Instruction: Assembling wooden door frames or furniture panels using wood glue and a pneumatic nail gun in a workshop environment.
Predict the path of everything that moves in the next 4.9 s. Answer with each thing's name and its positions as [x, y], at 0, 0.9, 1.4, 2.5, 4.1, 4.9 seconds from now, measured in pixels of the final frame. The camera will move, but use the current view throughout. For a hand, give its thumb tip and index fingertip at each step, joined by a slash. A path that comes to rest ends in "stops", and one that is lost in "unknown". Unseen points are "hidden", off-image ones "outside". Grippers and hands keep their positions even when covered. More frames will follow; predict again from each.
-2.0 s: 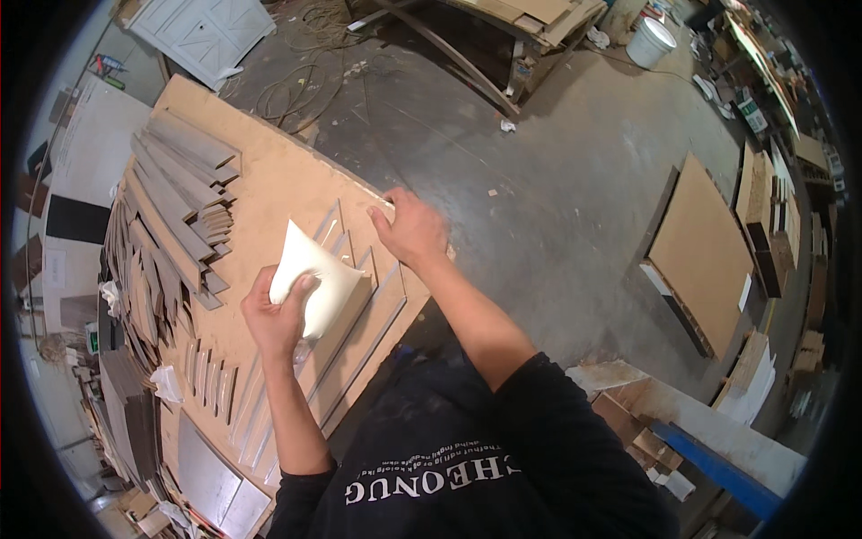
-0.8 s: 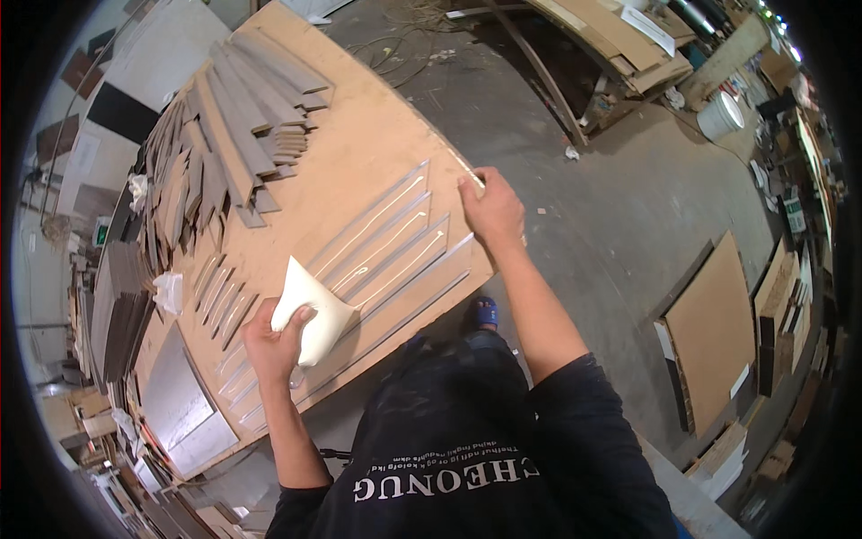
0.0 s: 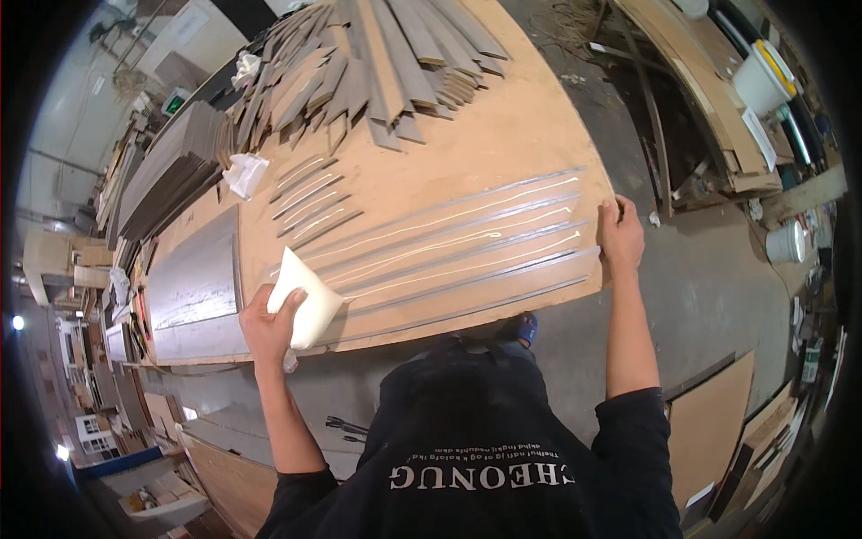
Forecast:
white glue bag: [304, 298] [281, 312] [258, 319] [243, 329] [536, 236] [487, 260]
left hand: [298, 291]/[287, 292] [272, 305]/[265, 308] [250, 310]/[243, 315] [235, 319]/[229, 332] [541, 238]/[530, 198] [492, 260]/[479, 230]
right hand: [607, 202]/[618, 198] [610, 202]/[621, 197] [612, 201]/[622, 196] [616, 203]/[624, 198] [588, 198]/[602, 197] [590, 200]/[604, 197]

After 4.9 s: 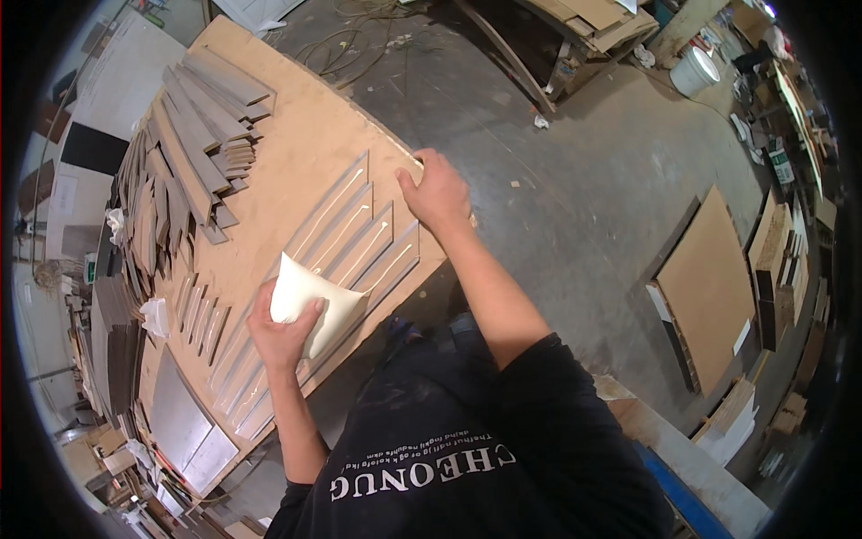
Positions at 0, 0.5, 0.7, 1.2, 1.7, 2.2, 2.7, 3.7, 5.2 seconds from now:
white glue bag: [314, 302] [288, 341] [273, 360] [250, 406] [229, 437] [227, 446] [228, 445] [278, 363] [258, 405]
left hand: [317, 300]/[293, 281] [288, 339]/[265, 328] [275, 357]/[252, 349] [252, 403]/[231, 398] [228, 431]/[215, 433] [224, 440]/[214, 446] [227, 439]/[215, 445] [288, 362]/[258, 354] [259, 398]/[238, 404]
right hand: [401, 173]/[420, 158] [409, 172]/[426, 155] [411, 173]/[429, 154] [417, 170]/[432, 150] [426, 165]/[439, 145] [426, 166]/[438, 144] [426, 166]/[439, 145] [408, 182]/[424, 154] [407, 185]/[424, 153]

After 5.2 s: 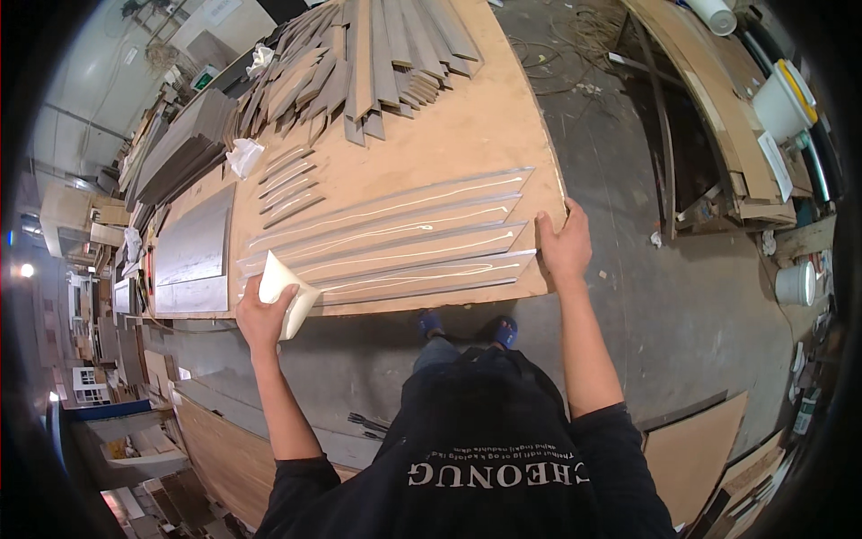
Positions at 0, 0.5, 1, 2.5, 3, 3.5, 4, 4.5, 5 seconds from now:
white glue bag: [287, 291] [278, 297] [273, 305] [255, 226] [235, 148] stops
long mitered wood strip: [391, 283] [391, 283] [391, 283] [391, 283] [391, 283] [391, 283] [391, 283] [391, 283] [377, 294]
left hand: [292, 286]/[269, 277] [283, 292]/[262, 286] [275, 298]/[255, 294] [263, 262]/[247, 224] [244, 164]/[241, 140] [242, 183]/[238, 165] [256, 244]/[263, 230] [253, 291]/[253, 277] [270, 319]/[263, 294]

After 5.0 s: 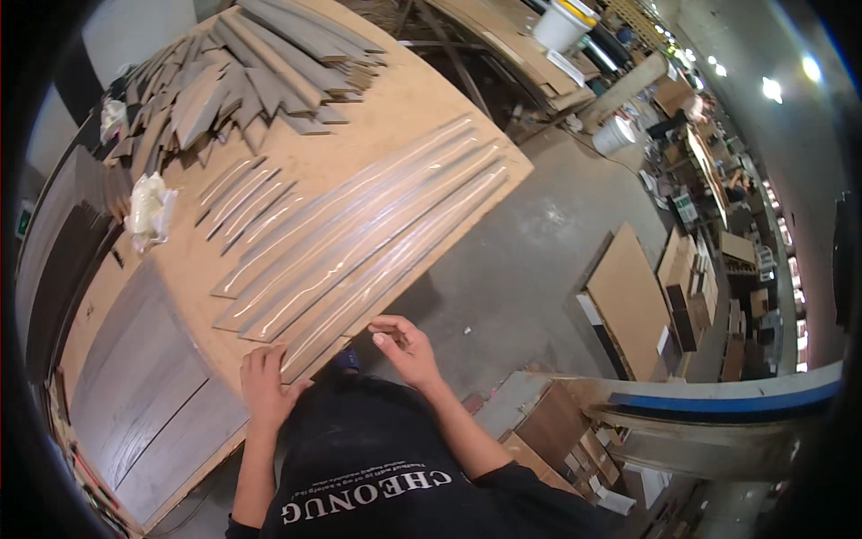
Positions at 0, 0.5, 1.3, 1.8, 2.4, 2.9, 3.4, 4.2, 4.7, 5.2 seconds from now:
long mitered wood strip: [397, 274] [402, 276] [171, 189] hidden [144, 386] [182, 452] [181, 449] [163, 415] stops
left hand: [306, 384]/[286, 354] [307, 414]/[295, 373] [136, 434]/[115, 398] unknown
right hand: [376, 338]/[373, 322] [395, 310]/[371, 290] [82, 419]/[60, 270] unknown

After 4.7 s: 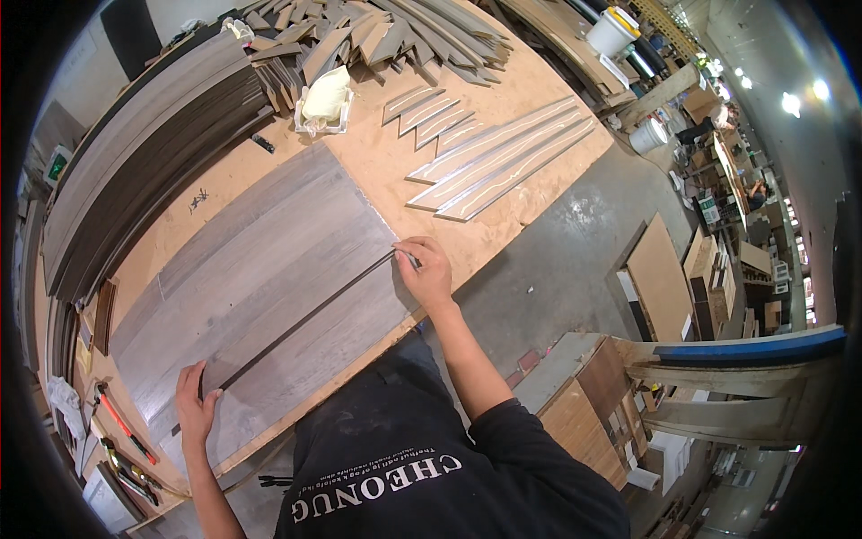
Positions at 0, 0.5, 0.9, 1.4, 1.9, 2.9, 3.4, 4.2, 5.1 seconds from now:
long mitered wood strip: [285, 321] [273, 325] [254, 345] [265, 340] [291, 340] [323, 330] [317, 336] stops
short mitered wood strip: [407, 101] [407, 101] [407, 101] [407, 101] [407, 101] [407, 101] [410, 99] [470, 175] [407, 236]
grey wood-grain panel: [260, 291] [260, 291] [260, 291] [256, 307] [273, 310] stops
left hand: [215, 397]/[202, 364] [218, 393]/[203, 363] [232, 391]/[213, 360] [149, 402]/[142, 406] [151, 404]/[149, 407] [253, 398]/[232, 366] [379, 144]/[376, 124] [417, 228]/[412, 196] [357, 306]/[368, 265]
right hand: [400, 255]/[399, 247] [397, 254]/[398, 247] [408, 249]/[408, 240] [404, 249]/[404, 244] [418, 252]/[420, 252] [427, 274]/[426, 265] [430, 258]/[433, 256] [469, 215]/[450, 196] [437, 297]/[427, 262]

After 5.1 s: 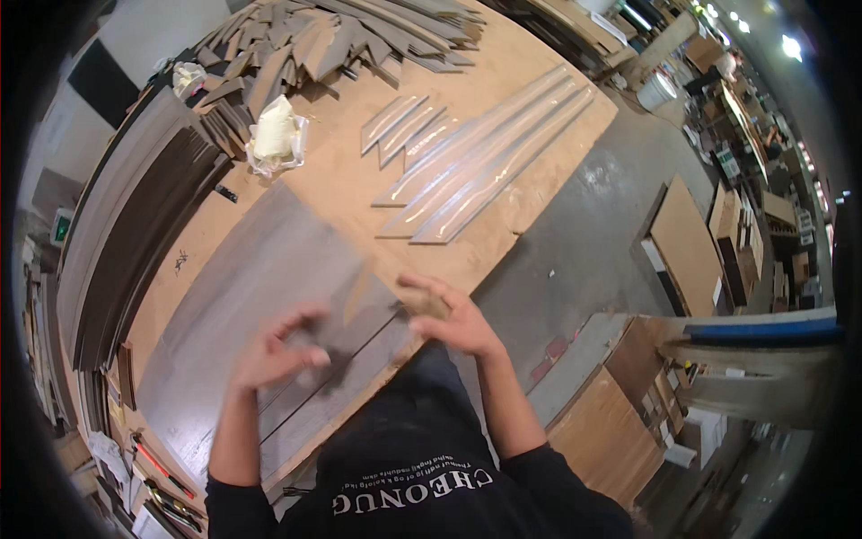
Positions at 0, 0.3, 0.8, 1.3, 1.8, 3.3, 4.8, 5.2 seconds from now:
long mitered wood strip: [299, 395] [299, 395] [299, 395] [290, 393] [324, 375] stops
long mitered wood strip: [471, 135] [471, 135] [471, 135] [471, 135] [471, 135] [494, 154] [237, 319] [246, 322]
short mitered wood strip: [358, 296] [351, 271] [365, 279] [352, 264] [352, 264] [352, 264] [358, 263] [362, 266]
left hand: [328, 367]/[335, 320] [314, 280]/[334, 250] [324, 278]/[353, 252] [359, 355]/[345, 314] [354, 328]/[345, 295] [405, 285]/[394, 281] [234, 355]/[216, 321] [241, 357]/[226, 324]
right hand: [417, 340]/[403, 301] [413, 312]/[412, 290] [412, 312]/[406, 302] [399, 303]/[402, 299] [406, 288]/[411, 280] [496, 189]/[458, 169] [363, 279]/[378, 251] [361, 280]/[378, 254]

